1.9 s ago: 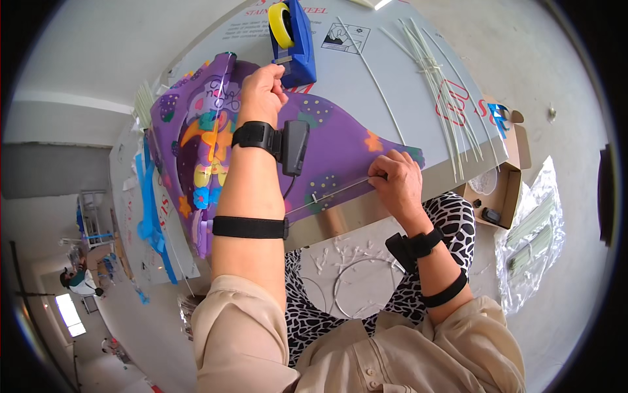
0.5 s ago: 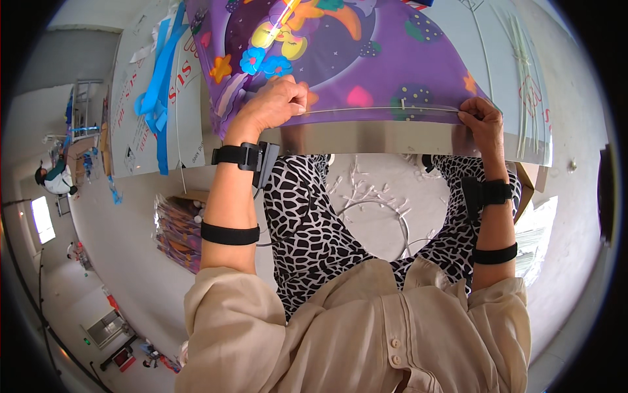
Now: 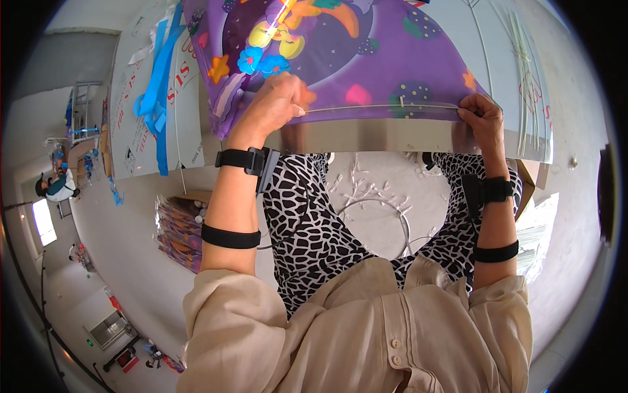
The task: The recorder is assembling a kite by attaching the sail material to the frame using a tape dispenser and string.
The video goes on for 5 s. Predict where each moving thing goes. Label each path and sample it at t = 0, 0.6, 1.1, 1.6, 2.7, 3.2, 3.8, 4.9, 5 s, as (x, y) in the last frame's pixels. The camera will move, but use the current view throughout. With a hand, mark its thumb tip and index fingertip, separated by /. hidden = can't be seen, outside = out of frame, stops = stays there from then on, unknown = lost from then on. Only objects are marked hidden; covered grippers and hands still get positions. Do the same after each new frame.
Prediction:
plain thin white rod: (484, 45) (484, 45) (484, 45) (484, 45) (476, 23) (478, 21) (480, 37) stops
left hand: (300, 112)/(294, 105) (293, 113)/(280, 100) (383, 136)/(377, 96) (273, 150)/(257, 121) (338, 158)/(324, 112) (337, 151)/(314, 109) outside outside (403, 19)/(363, 7)
right hand: (460, 112)/(462, 106) (456, 110)/(458, 104) (391, 134)/(406, 96) (459, 99)/(472, 87) (484, 76)/(490, 81) (480, 71)/(484, 75) (448, 106)/(452, 106) (446, 6)/outside (438, 23)/(405, 7)

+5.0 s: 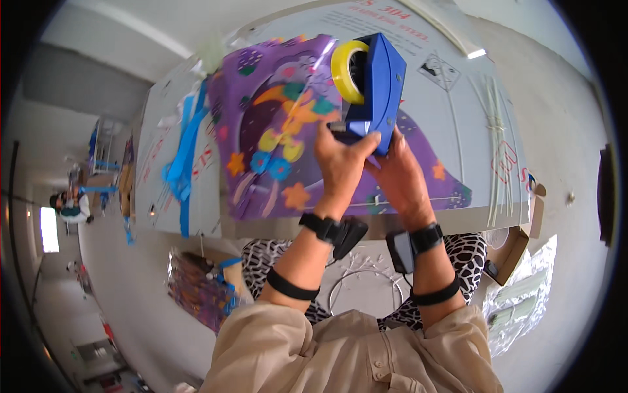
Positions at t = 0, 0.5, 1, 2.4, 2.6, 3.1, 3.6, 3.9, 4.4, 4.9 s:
blue tape dispenser with yellow roll: (373, 90) (203, 211) (206, 198) (212, 186) stops
strip of clear tape: hidden hidden hidden hidden hidden hidden hidden hidden (347, 199) (385, 194)
left hand: (376, 134)/(348, 121) (225, 242)/(208, 241) (229, 223)/(207, 225) (205, 195)/(204, 191) (199, 196)/(199, 191) (210, 211)/(213, 206) (211, 217)/(208, 216) (196, 202)/(184, 198) (333, 210)/(341, 203) (373, 200)/(382, 196)
right hand: (402, 138)/(382, 117) (227, 240)/(224, 220) (226, 220)/(224, 222) (382, 289)/(374, 289) (379, 287)/(373, 287) (381, 284)/(376, 283) (381, 284)/(376, 285) (374, 285)/(369, 285) (392, 253)/(394, 250) (411, 199)/(412, 194)

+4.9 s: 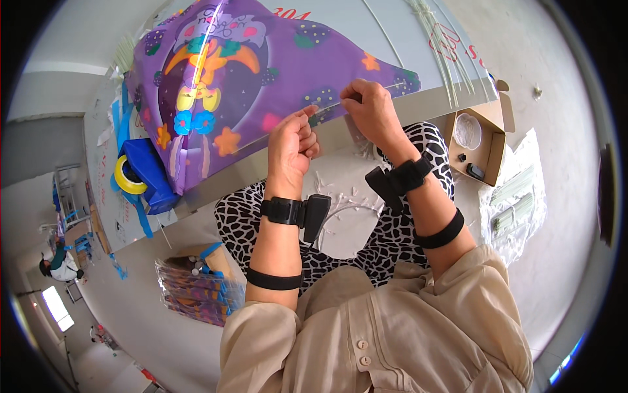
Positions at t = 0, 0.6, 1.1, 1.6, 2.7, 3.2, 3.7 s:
strip of clear tape: (316, 106) (319, 106) (315, 108) (320, 100) (326, 107) (329, 109) hidden
left hand: (305, 116)/(315, 110) (303, 116)/(310, 110) (298, 108)/(302, 106) (299, 97)/(295, 96) (316, 108)/(313, 104) (313, 112)/(312, 103) (309, 105)/(298, 97)
right hand: (346, 101)/(346, 97) (334, 99)/(335, 93) (326, 107)/(330, 113) (341, 101)/(343, 94) (340, 108)/(345, 102) (330, 116)/(343, 101) (327, 115)/(339, 99)

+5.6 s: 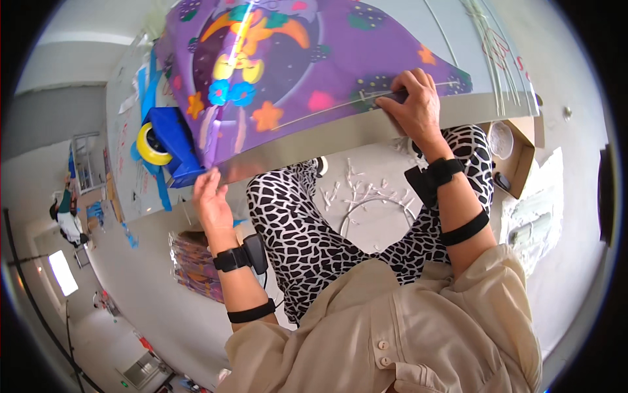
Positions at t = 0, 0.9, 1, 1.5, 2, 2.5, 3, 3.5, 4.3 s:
purple cartoon kite sail: (301, 59) (301, 59) (301, 59) (301, 59) (301, 59) (301, 59) (301, 59) (301, 59) (317, 55)
strip of clear tape: hidden (351, 108) (357, 106) (340, 101) (351, 102) (352, 102) (351, 102) (351, 99) hidden
left hand: (211, 172)/(213, 174) (327, 111)/(327, 96) (336, 108)/(336, 102) (331, 94)/(327, 98) (345, 105)/(342, 103) (344, 105)/(342, 103) (346, 105)/(342, 102) (350, 98)/(323, 100) (324, 128)/(306, 100)
right hand: (384, 100)/(399, 90) (371, 108)/(371, 112) (375, 105)/(376, 109) (375, 120)/(368, 125) (373, 133)/(379, 134) (373, 132)/(370, 120) (370, 135)/(362, 114) (372, 135)/(364, 116) (460, 91)/(464, 82)

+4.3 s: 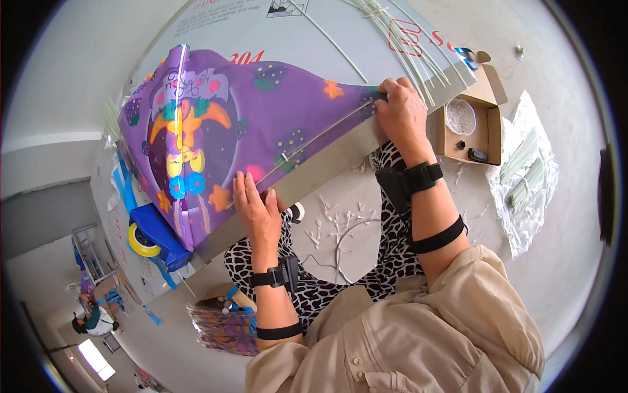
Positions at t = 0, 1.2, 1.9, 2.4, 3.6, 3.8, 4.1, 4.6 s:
purple cartoon kite sail: (238, 133) (231, 111) hidden hidden hidden hidden hidden hidden
thin white rod with connector: (287, 159) (239, 132) hidden hidden hidden hidden hidden hidden
left hand: (269, 190)/(246, 172) (210, 184)/(206, 188) (150, 197)/(136, 196) (235, 203)/(229, 197) (274, 162)/(272, 161) (270, 157)/(268, 156) (269, 156)/(270, 151) (280, 162)/(278, 161)
right hand: (382, 102)/(383, 91) (384, 66)/(381, 61) (409, 62)/(417, 57) (411, 56)/(408, 55) (339, 117)/(335, 116) (335, 114)/(328, 113) (335, 112)/(326, 108) (336, 123)/(330, 119)

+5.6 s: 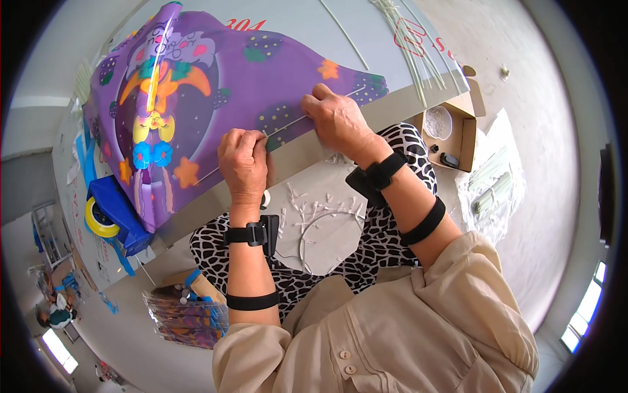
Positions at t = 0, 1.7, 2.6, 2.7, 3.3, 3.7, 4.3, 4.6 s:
plain thin white rod: (344, 32) (329, 21) (199, 244) (193, 255) (176, 297) (189, 309) (201, 313) hidden
left hand: (262, 140)/(261, 139) (263, 142)/(262, 141) (144, 232)/(142, 232) (135, 243)/(133, 242) (123, 227)/(123, 229) (143, 268)/(147, 285) (258, 345)/(266, 347) (256, 356)/(261, 356)
right hand: (319, 115)/(307, 106) (334, 65)/(340, 59) (283, 262)/(284, 265) (280, 276)/(282, 279) (249, 311)/(252, 313) (242, 317)/(246, 319) (251, 308)/(257, 311) (338, 70)/(337, 70)

